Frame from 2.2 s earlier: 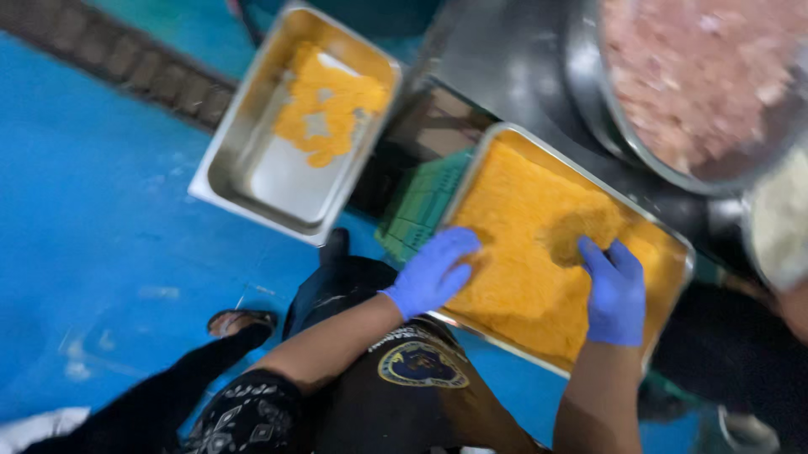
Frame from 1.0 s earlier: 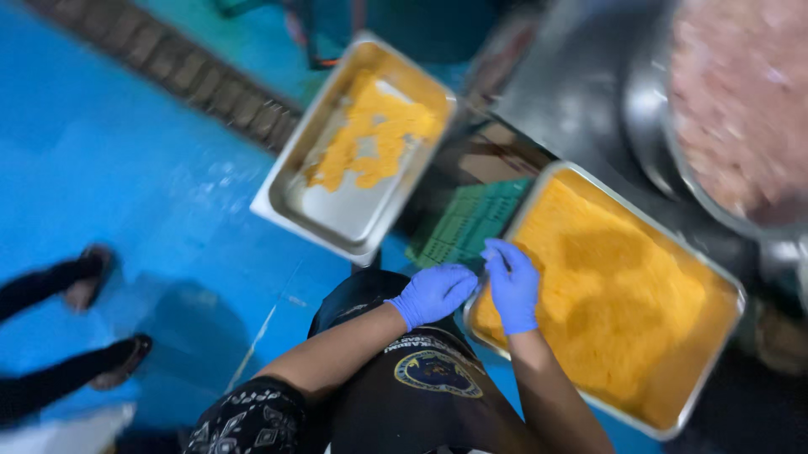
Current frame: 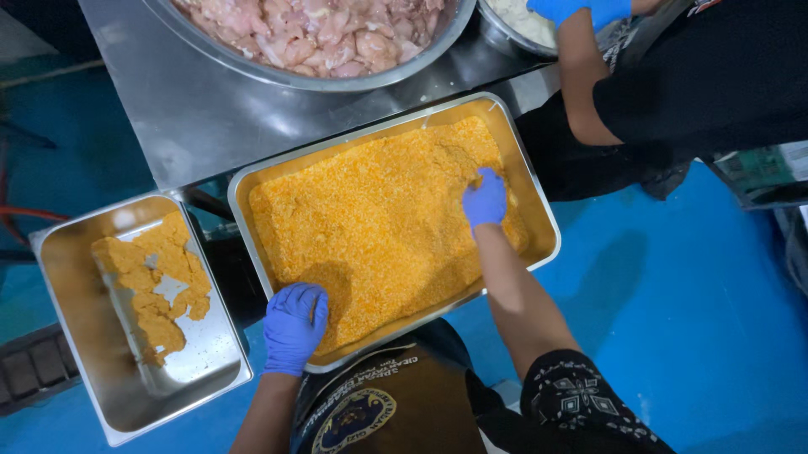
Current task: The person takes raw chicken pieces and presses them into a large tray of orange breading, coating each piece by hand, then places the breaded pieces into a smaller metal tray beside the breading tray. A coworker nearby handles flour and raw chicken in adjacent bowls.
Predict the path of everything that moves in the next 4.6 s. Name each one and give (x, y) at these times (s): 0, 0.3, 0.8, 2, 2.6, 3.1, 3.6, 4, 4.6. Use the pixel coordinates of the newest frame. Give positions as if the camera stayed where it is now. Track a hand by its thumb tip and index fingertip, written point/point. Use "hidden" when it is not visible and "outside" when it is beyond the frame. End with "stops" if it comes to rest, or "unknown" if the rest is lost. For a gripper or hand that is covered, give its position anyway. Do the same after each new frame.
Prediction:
breaded chicken piece: (460, 170) (458, 170) (456, 164) (324, 233) stops
left hand: (324, 299)/(320, 292) (321, 300)/(317, 293) (323, 296)/(318, 291) (331, 297)/(324, 293) (329, 296)/(323, 290) (324, 296)/(317, 288) (323, 297)/(311, 278) stops
right hand: (464, 179)/(478, 165) (467, 151)/(471, 157) (463, 155)/(468, 146) (361, 286)/(360, 290) (331, 273)/(323, 232) (326, 265)/(328, 217) (365, 319)/(357, 297) (359, 256)/(351, 248) (321, 276)/(315, 222)

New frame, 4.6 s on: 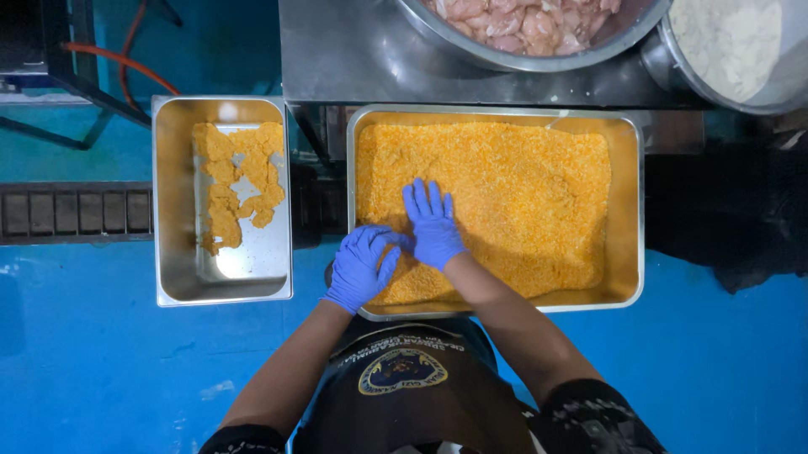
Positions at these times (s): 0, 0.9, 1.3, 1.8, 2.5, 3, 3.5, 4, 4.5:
left hand: (396, 253)/(393, 237) (397, 247)/(394, 237) (397, 251)/(396, 241) (396, 254)/(394, 245) (395, 252)/(393, 244) (417, 273)/(420, 254) (404, 247)/(403, 225) (394, 249)/(396, 240) (409, 268)/(408, 258)
right hand: (394, 235)/(409, 183) (446, 212)/(447, 192) (452, 175)/(451, 159) (396, 224)/(420, 173) (435, 235)/(447, 228) (436, 236)/(422, 236) (394, 241)/(403, 199) (428, 198)/(443, 180) (426, 200)/(437, 186)

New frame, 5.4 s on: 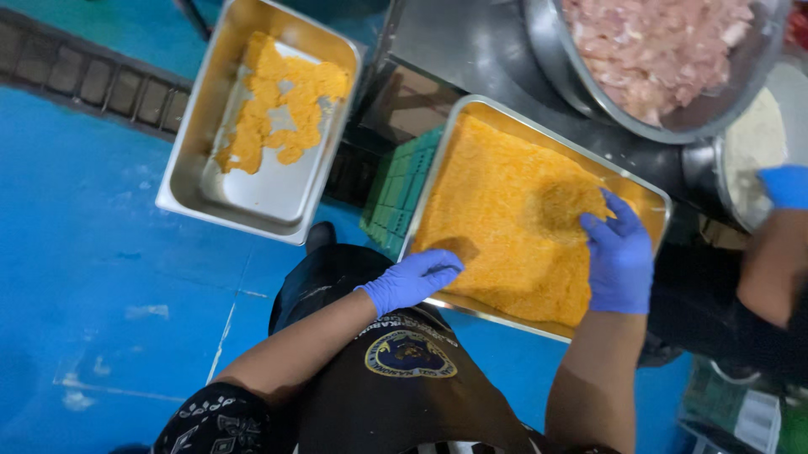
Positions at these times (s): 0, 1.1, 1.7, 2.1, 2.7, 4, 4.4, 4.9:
breaded chicken piece: (567, 208) (267, 179) stops
breaded chicken piece: (597, 244) (597, 244) (597, 244) (597, 244) (597, 244) (570, 259) (559, 263) (542, 253)
left hand: (454, 276)/(459, 270) (327, 250)/(335, 248) (442, 291)/(448, 278) (442, 289)/(447, 252) (485, 255)/(477, 243) (464, 275)/(464, 261) (459, 278)/(460, 264) (455, 274)/(454, 260)
right hand: (586, 221)/(600, 194) (276, 164)/(277, 141) (507, 254)/(561, 256) (497, 265)/(526, 251) (491, 275)/(502, 247) (553, 275)/(560, 256) (535, 270)/(565, 246) (546, 255)/(553, 243)

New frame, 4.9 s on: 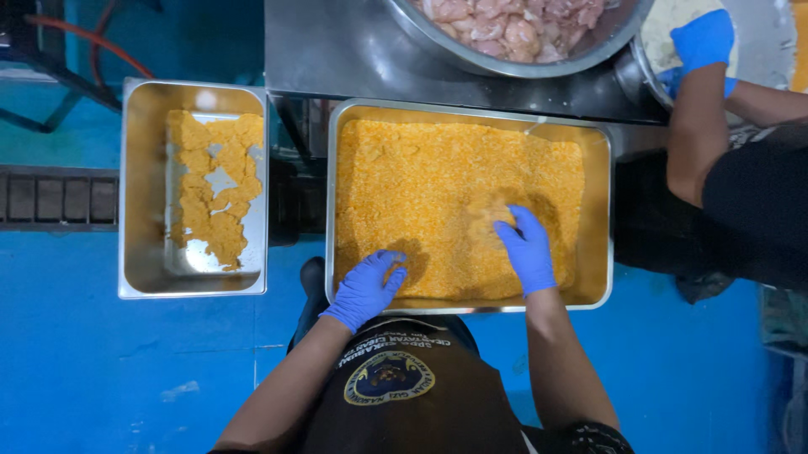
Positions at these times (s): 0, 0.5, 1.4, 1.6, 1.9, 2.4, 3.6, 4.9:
breaded chicken piece: (486, 223) (404, 219) (404, 219) (404, 219) (404, 219) (404, 219) (404, 219) (439, 237)
left hand: (404, 272)/(401, 258) (410, 292)/(403, 268) (391, 271)/(385, 267) (389, 272)/(386, 265) (386, 273)/(384, 266) (389, 274)/(388, 267) (387, 273)/(386, 269) (417, 255)/(422, 229)
right hand: (496, 223)/(500, 209) (451, 258)/(470, 247) (389, 230)/(402, 199) (374, 238)/(390, 193) (373, 248)/(383, 197) (406, 226)/(430, 201) (374, 244)/(382, 199) (467, 218)/(439, 214)

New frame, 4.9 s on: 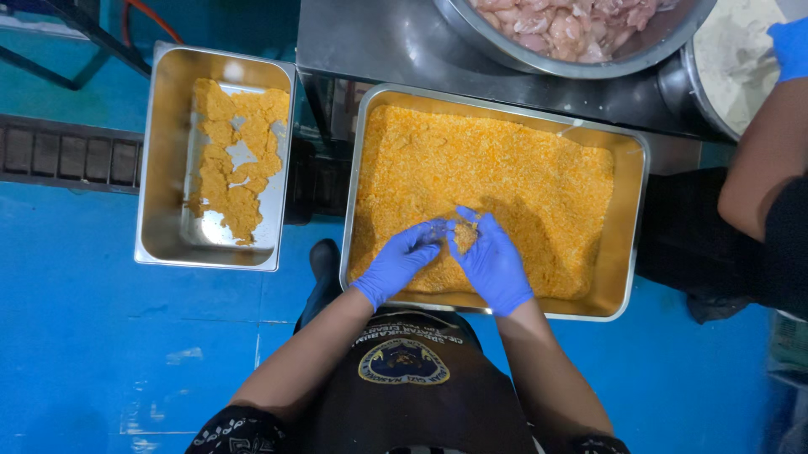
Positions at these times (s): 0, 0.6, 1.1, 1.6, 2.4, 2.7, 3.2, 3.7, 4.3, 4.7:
breaded chicken piece: (465, 236) (443, 244) (438, 226) (438, 226) (438, 226) (438, 226) (432, 232) (441, 203) (465, 179) (258, 178)
left hand: (435, 250)/(442, 224) (403, 248)/(408, 237) (409, 261)/(411, 250) (411, 265)/(412, 253) (405, 261)/(403, 257) (405, 261)/(404, 256) (406, 260)/(406, 254) (409, 258)/(408, 256) (381, 259)/(381, 257) (271, 262)/(276, 264)
right hand: (491, 218)/(462, 211) (438, 264)/(437, 242) (439, 248)/(440, 234) (410, 246)/(419, 201) (402, 227)/(419, 180) (452, 217)/(451, 206) (443, 217)/(444, 229) (467, 206)/(472, 201) (491, 188)/(495, 185) (250, 187)/(251, 169)

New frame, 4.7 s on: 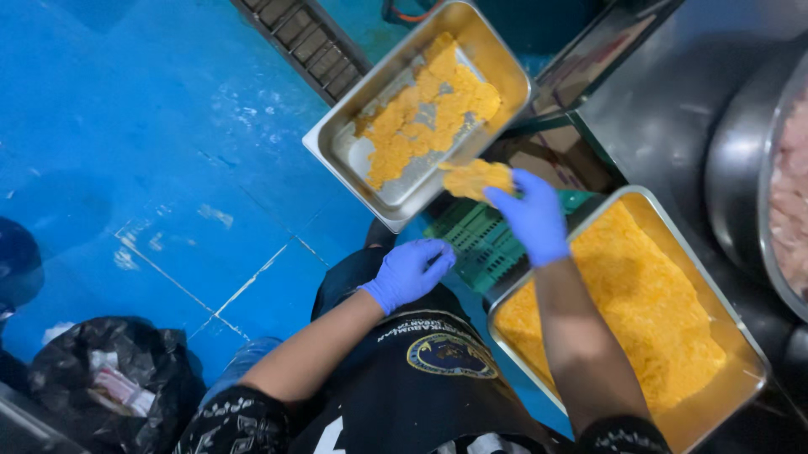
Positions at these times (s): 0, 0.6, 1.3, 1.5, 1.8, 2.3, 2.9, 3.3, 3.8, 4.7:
breaded chicken piece: (478, 179) (405, 178) stops
breaded chicken piece: hidden hidden hidden (630, 387) (591, 390) (604, 376) (548, 288) stops
left hand: (452, 261)/(448, 262) (436, 270)/(431, 270) (525, 326)/(526, 321) (526, 323)/(529, 319) (525, 316)/(530, 312) (536, 319)/(536, 312) (534, 322)/(533, 316) stops
right hand: (487, 192)/(493, 176) (452, 165)/(466, 152) (652, 370)/(660, 392) (639, 357)/(643, 367) (565, 394)/(590, 378) (592, 379)/(597, 370) (577, 340)/(593, 338) (513, 325)/(519, 316) (525, 306)/(575, 293) (522, 299)/(567, 274)

